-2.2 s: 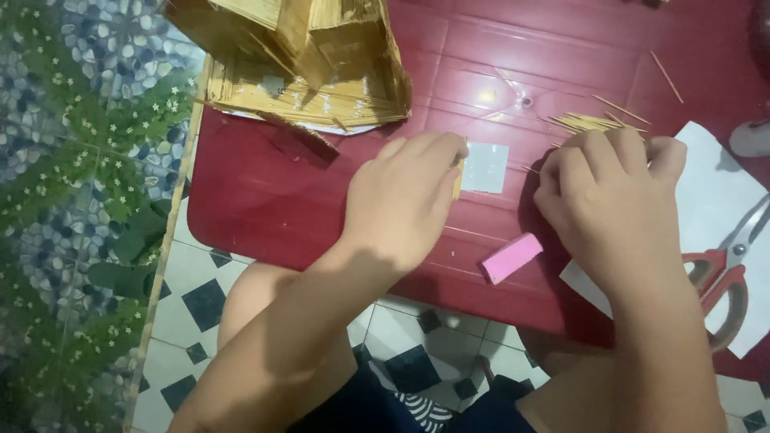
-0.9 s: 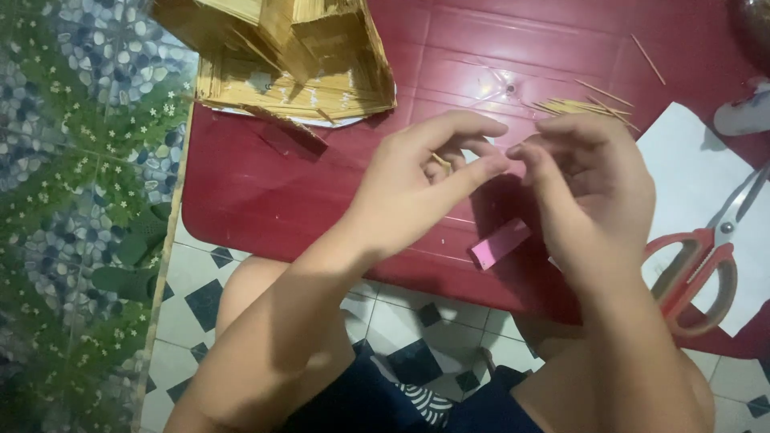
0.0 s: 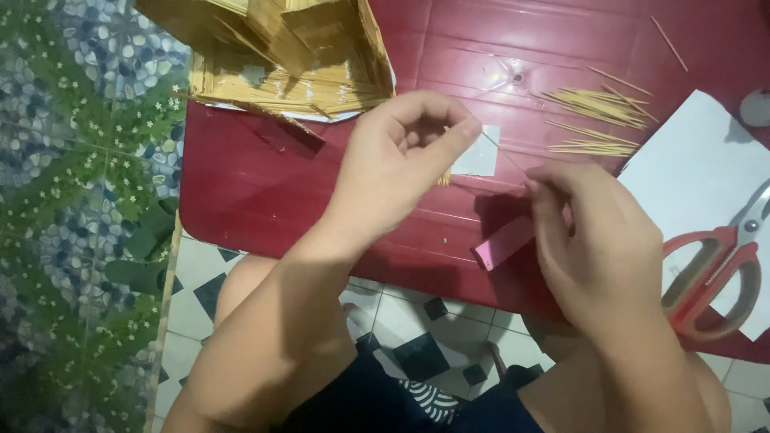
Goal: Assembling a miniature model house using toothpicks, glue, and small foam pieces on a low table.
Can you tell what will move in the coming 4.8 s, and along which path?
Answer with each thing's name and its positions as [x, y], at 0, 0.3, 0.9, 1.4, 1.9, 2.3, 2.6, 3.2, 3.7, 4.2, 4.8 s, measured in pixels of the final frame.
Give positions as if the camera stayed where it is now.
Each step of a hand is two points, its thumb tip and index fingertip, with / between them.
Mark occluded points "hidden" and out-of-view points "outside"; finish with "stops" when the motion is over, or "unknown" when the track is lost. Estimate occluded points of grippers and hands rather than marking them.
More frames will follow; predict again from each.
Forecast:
single wooden toothpick: [505, 156] [495, 159] [477, 171] [480, 165] [490, 174] [480, 183] [489, 184] [490, 187] [486, 184] [490, 180] [493, 179]
left hand: [469, 140]/[472, 131] [475, 152]/[479, 146] [452, 149]/[455, 129] [444, 154]/[453, 126] stops
right hand: [533, 191]/[538, 175] [514, 191]/[529, 177] [491, 207]/[494, 190] [473, 207]/[475, 190] [480, 204]/[484, 199] [472, 226]/[474, 209] [482, 224]/[479, 210] [484, 228]/[483, 210] [481, 223]/[480, 208] [488, 216]/[487, 198] [490, 212]/[487, 200]

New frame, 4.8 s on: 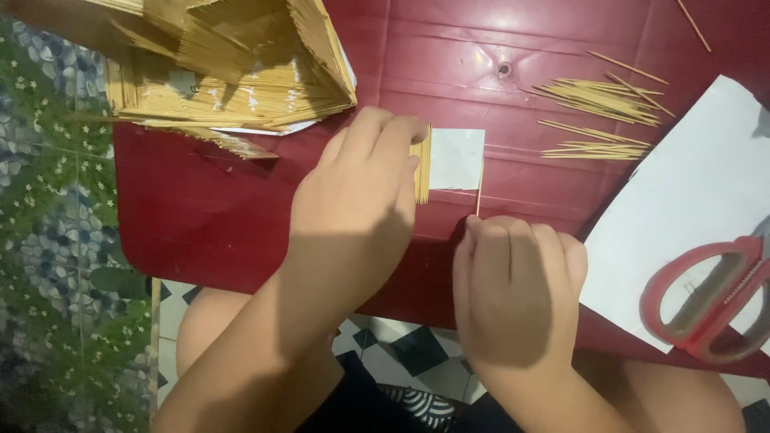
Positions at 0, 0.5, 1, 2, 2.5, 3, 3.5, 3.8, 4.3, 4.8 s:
single wooden toothpick: [480, 191] [471, 191] [471, 206] [463, 211] [471, 208] [476, 194] [469, 198] [470, 196] [540, 199] [614, 194]
left hand: [410, 167]/[423, 131] [409, 168]/[424, 130] [413, 168]/[424, 130] [412, 164]/[424, 131] [411, 163]/[423, 128] [405, 161]/[424, 124] [405, 168]/[424, 121] [405, 165]/[424, 116] [505, 205]/[529, 179] [583, 226]/[629, 192]
right hand: [478, 230]/[472, 220] [464, 233]/[458, 220] [468, 248]/[458, 241] [467, 261]/[453, 241] [461, 258]/[455, 242] [471, 243]/[465, 226] [463, 254]/[458, 237] [465, 248]/[465, 236] [529, 226]/[533, 228] [568, 275]/[573, 277]

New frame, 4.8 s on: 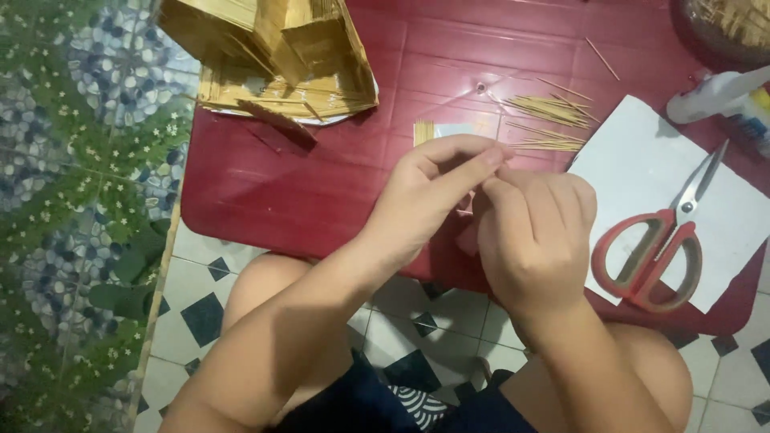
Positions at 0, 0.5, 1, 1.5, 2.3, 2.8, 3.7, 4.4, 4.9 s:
pink foam sanding block: [467, 239] [467, 239] [567, 119] [490, 116] [554, 99] [520, 125] [560, 117] [572, 116] [569, 118]
single wooden toothpick: [497, 147] [487, 139] [483, 140] hidden hidden hidden hidden hidden hidden
left hand: [488, 162]/[506, 153] [479, 166]/[498, 148] [478, 158]/[494, 143] [488, 169]/[501, 160] [499, 163]/[516, 158] [488, 175]/[509, 162] [496, 192]/[517, 187] [499, 198]/[522, 193] [498, 205]/[523, 197]
right hand: [486, 191]/[484, 179] [532, 274]/[495, 238] [562, 165]/[585, 135] [518, 146]/[525, 112] [551, 152]/[566, 106] [534, 172]/[544, 122] [565, 168]/[599, 124] [572, 171]/[594, 133] [567, 181]/[591, 137]

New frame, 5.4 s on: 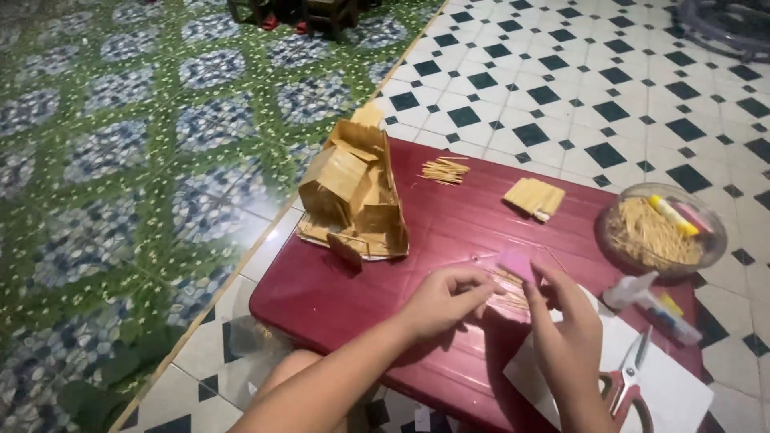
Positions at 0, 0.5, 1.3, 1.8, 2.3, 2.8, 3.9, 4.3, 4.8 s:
pink foam sanding block: [516, 265] [516, 261] [501, 265] [525, 254] [498, 261] [526, 250] [518, 257] [517, 254] [529, 247]
left hand: [491, 292]/[504, 293] [495, 293]/[498, 299] [481, 276]/[489, 268] [484, 276]/[490, 273] [482, 275]/[491, 270] [482, 276]/[493, 276] [491, 285]/[498, 278] stops
right hand: [525, 293]/[532, 265] [524, 288]/[531, 260] [512, 285]/[522, 261] [526, 278]/[537, 255] [512, 280]/[523, 257] [529, 276]/[541, 254] [523, 276]/[533, 258] [526, 275]/[535, 257] [535, 268]/[546, 247]

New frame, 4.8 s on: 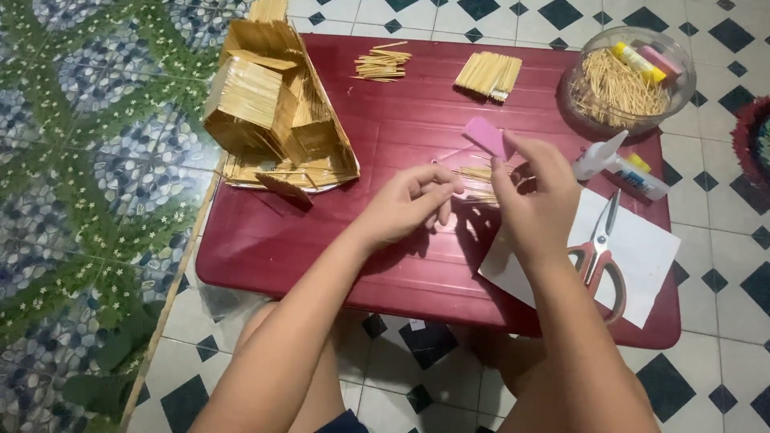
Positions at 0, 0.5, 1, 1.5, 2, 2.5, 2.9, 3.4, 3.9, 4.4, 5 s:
pink foam sanding block: [485, 137] [482, 140] [465, 151] [465, 151] [487, 138] [478, 149] [467, 171] [484, 153] [465, 145] [493, 129] [459, 153]
single wooden toothpick: hidden hidden hidden hidden hidden hidden hidden [432, 171] [447, 164] [449, 173] [446, 192]
left hand: [450, 187]/[462, 184] [442, 183]/[458, 185] [441, 181]/[454, 188] [441, 179]/[454, 186] [444, 182]/[461, 186] [441, 175]/[454, 179] [438, 161]/[436, 165] [431, 154]/[427, 157] [449, 171]/[450, 166] [449, 173]/[451, 171] [449, 172]/[455, 172]
right hand: [494, 159]/[503, 133] [491, 164]/[499, 138] [481, 170]/[485, 144] [484, 169]/[487, 141] [500, 162]/[506, 135] [491, 177]/[496, 149] [480, 197]/[481, 173] [489, 177]/[494, 155] [482, 164]/[486, 139] [504, 152]/[513, 125] [471, 171]/[479, 144]

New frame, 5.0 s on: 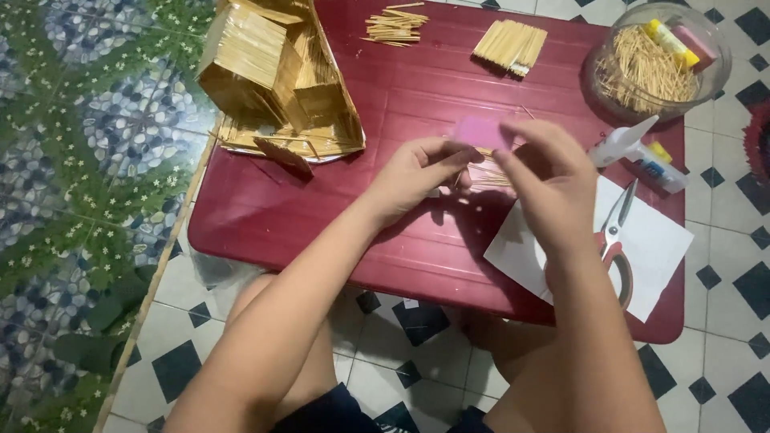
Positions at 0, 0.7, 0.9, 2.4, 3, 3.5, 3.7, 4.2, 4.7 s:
pink foam sanding block: [480, 133] [481, 138] [518, 113] [496, 130] [506, 129] [483, 136] [497, 121] [484, 135] [473, 135]
single wooden toothpick: [461, 176] [461, 178] [461, 176] [478, 155] [473, 152] [470, 147] [469, 145] hidden hidden
left hand: [467, 153]/[472, 155] [466, 161]/[471, 162] [467, 157]/[472, 159] [473, 162]/[476, 162] [467, 162]/[475, 164] [463, 156]/[467, 165] [465, 154]/[470, 166] [469, 162]/[470, 160] [468, 170]/[463, 158]
right hand: [492, 154]/[503, 125] [492, 154]/[508, 125] [521, 143]/[538, 112] [509, 150]/[525, 124] [509, 156]/[527, 127] [495, 156]/[507, 129] [507, 142]/[519, 114] [495, 155]/[510, 127] [489, 152]/[499, 125]

